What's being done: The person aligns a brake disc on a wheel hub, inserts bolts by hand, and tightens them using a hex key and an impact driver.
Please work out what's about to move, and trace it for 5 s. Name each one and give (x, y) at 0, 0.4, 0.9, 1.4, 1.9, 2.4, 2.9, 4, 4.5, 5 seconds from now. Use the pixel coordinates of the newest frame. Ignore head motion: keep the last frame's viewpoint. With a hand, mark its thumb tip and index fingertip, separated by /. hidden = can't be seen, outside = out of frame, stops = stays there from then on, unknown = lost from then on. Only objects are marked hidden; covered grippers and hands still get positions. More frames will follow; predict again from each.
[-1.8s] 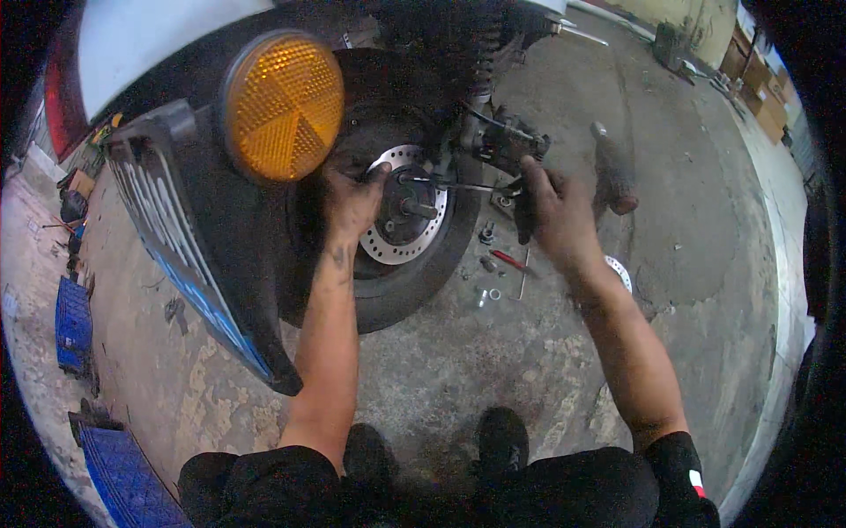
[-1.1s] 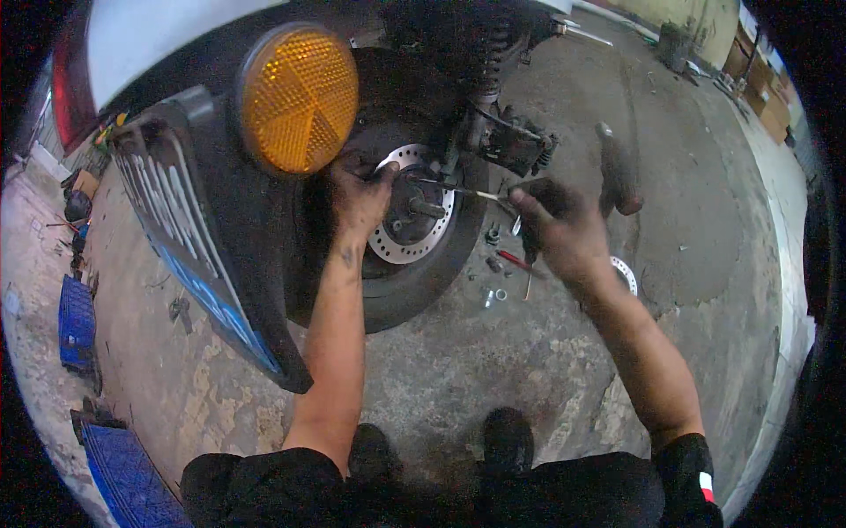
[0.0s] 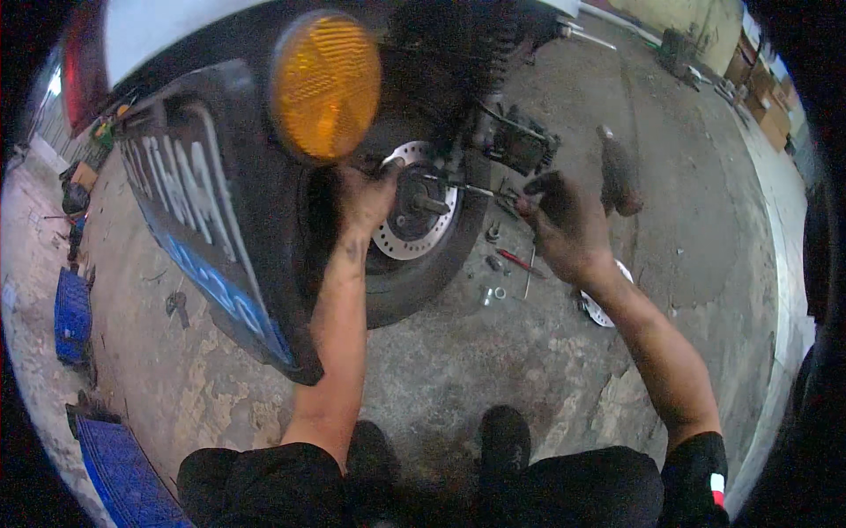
long hex key with black T-handle: (486, 193) (488, 198) (488, 192) (488, 183) (493, 194) (477, 200) (484, 184) (491, 265) (473, 250) (468, 245)
left hand: (400, 162)/(390, 148) (403, 162)/(380, 146) (388, 157)/(369, 140) (392, 157)/(377, 141) (403, 156)/(378, 143) (388, 160)/(372, 141) (398, 164)/(381, 146) (437, 231)/(449, 222) (401, 236)/(389, 245) (390, 257)/(380, 265)
right hand: (521, 211)/(529, 194) (516, 241)/(515, 198) (531, 152)/(528, 182) (542, 194)/(530, 178) (524, 201)/(536, 202) (510, 239)/(510, 189) (516, 182)/(519, 186) (526, 260)/(511, 254) (513, 255)/(500, 252) (529, 230)/(486, 233)

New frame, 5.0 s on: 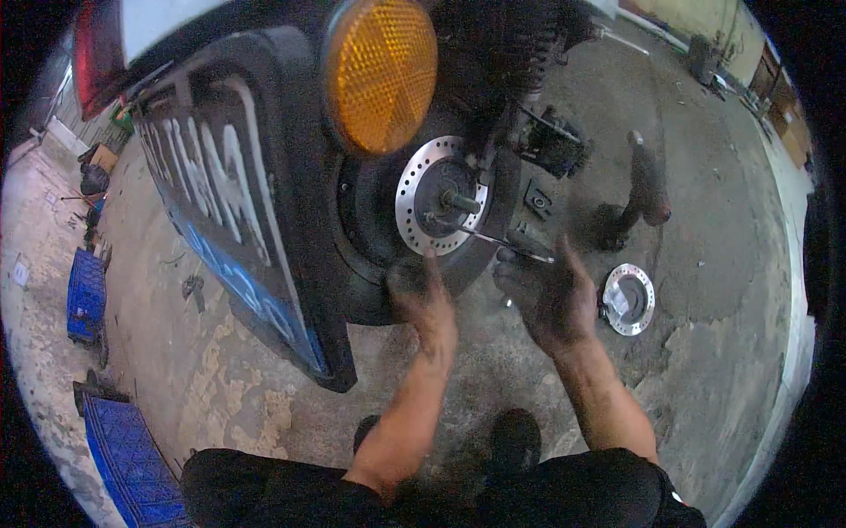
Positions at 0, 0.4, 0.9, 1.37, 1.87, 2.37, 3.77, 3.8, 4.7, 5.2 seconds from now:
long hex key with black T-handle: (502, 244) (501, 254) (500, 245) (502, 254) (500, 246) (530, 256) (501, 251) stops
left hand: (421, 251)/(409, 258) (472, 226)/(483, 220) (467, 227)/(482, 214) (472, 211)/(484, 205) (461, 219)/(479, 202) (459, 252)/(399, 224) (417, 222)/(406, 223) stops
right hand: (564, 234)/(521, 233) (494, 279)/(514, 237) (490, 252)/(500, 233) (559, 264)/(544, 243) (540, 269)/(551, 253) (525, 276)/(524, 256) (517, 273)/(532, 249) (513, 269)/(526, 248) (535, 274)/(551, 245) (524, 300)/(522, 276)

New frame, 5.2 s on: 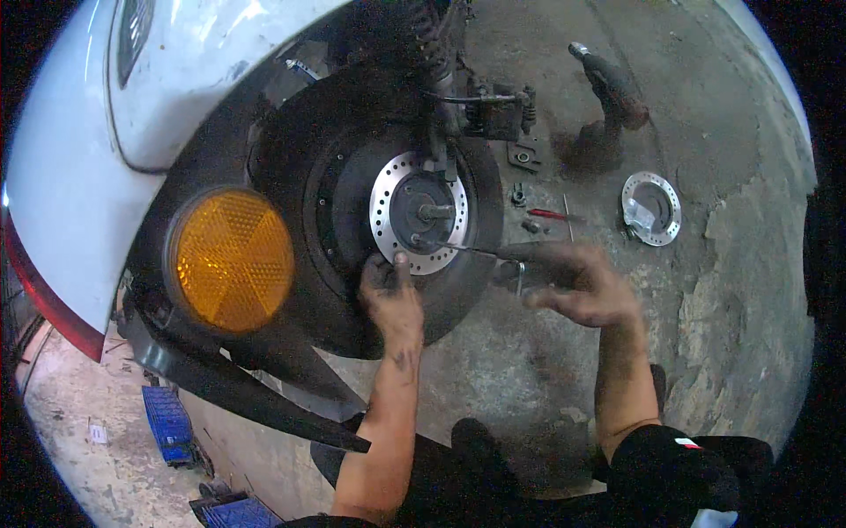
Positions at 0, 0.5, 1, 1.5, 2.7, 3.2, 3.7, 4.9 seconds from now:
long hex key with black T-handle: (486, 252) (489, 249) (518, 219) (510, 208) (488, 202) (502, 198) (506, 197) (522, 199)
left hand: (403, 247)/(394, 249) (399, 249)/(394, 250) (425, 255)/(417, 259) (419, 254)/(408, 239) (421, 252)/(415, 249) (437, 252)/(432, 242) (471, 268)/(472, 266) (453, 224)/(454, 231)
right hand: (525, 285)/(515, 261) (525, 219)/(527, 207) (533, 223)/(529, 218) (533, 206)/(527, 203) (489, 200)/(497, 193) (492, 196)/(498, 193) (497, 201)/(506, 194) (550, 157)/(555, 145)

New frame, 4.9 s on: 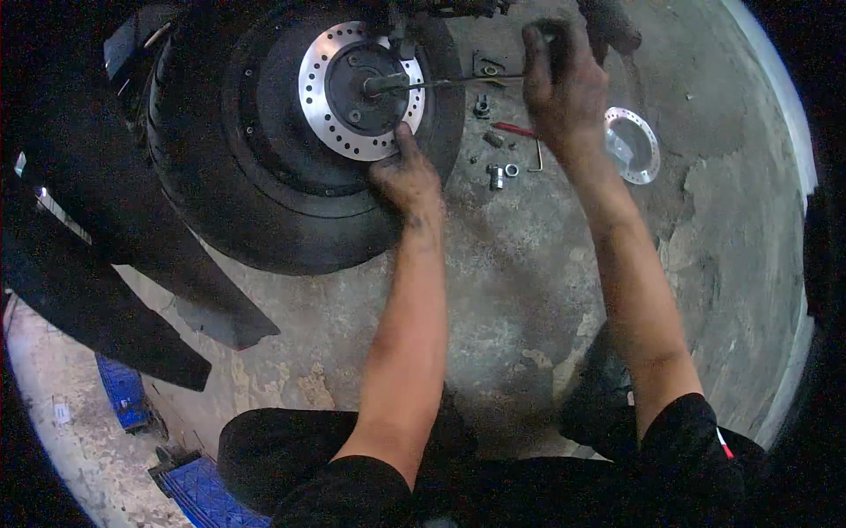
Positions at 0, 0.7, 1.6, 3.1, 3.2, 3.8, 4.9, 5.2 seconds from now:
left hand: (403, 117)/(404, 132) (407, 115)/(401, 123) (404, 116)/(389, 121) stops
right hand: (531, 30)/(537, 24) (526, 76)/(534, 67) (541, 75)/(539, 53) (522, 74)/(519, 47) (527, 83)/(514, 54) (519, 65)/(527, 74) (523, 43)/(520, 63) (528, 81)/(534, 63)

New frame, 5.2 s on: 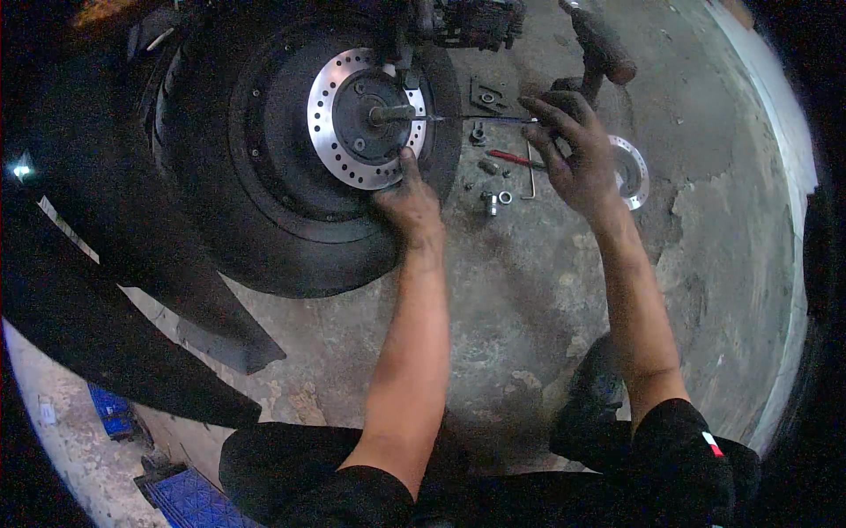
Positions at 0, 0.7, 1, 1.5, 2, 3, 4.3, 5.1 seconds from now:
long hex key with black T-handle: (494, 119) (490, 122) (492, 120) (488, 116) (487, 116) (466, 134) (460, 144) (456, 142)
left hand: (410, 142)/(395, 149) (408, 144)/(399, 148) (410, 144)/(396, 149) (403, 143)/(393, 148) (411, 142)/(392, 151) (415, 143)/(446, 120) (392, 134)/(410, 117) (393, 132)/(407, 111)
right hand: (532, 118)/(538, 100) (513, 119)/(519, 97) (537, 89)/(520, 92) (525, 97)/(534, 101) (510, 132)/(515, 106) (520, 134)/(510, 121) (516, 105)/(515, 112) (499, 183)/(507, 140)

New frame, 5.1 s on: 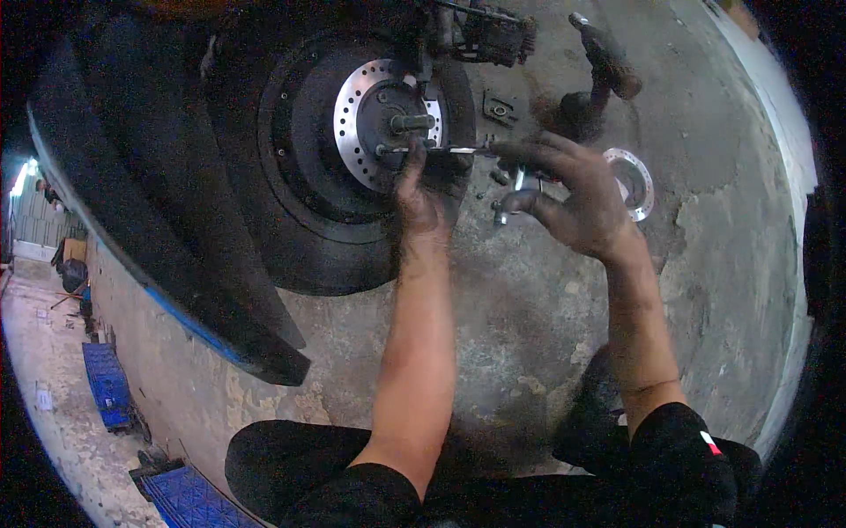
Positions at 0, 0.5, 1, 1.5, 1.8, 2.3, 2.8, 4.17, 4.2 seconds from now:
long hex key with black T-handle: (471, 150) (471, 150) (473, 150) (469, 153) (502, 136) (467, 93) (479, 76) (497, 85) (502, 85)
left hand: (410, 139)/(423, 120) (412, 139)/(428, 123) (409, 138)/(427, 122) (412, 136)/(433, 116) (458, 127)/(478, 116) (440, 84)/(473, 82) (455, 79)/(479, 71) (457, 66)/(469, 55) (465, 65)/(477, 55)
right hand: (510, 188)/(518, 149) (520, 161)/(529, 121) (499, 171)/(503, 148) (499, 132)/(511, 133) (519, 146)/(522, 134) (497, 97)/(499, 81) (504, 93)/(507, 61) (553, 75)/(518, 43) (562, 78)/(518, 44)

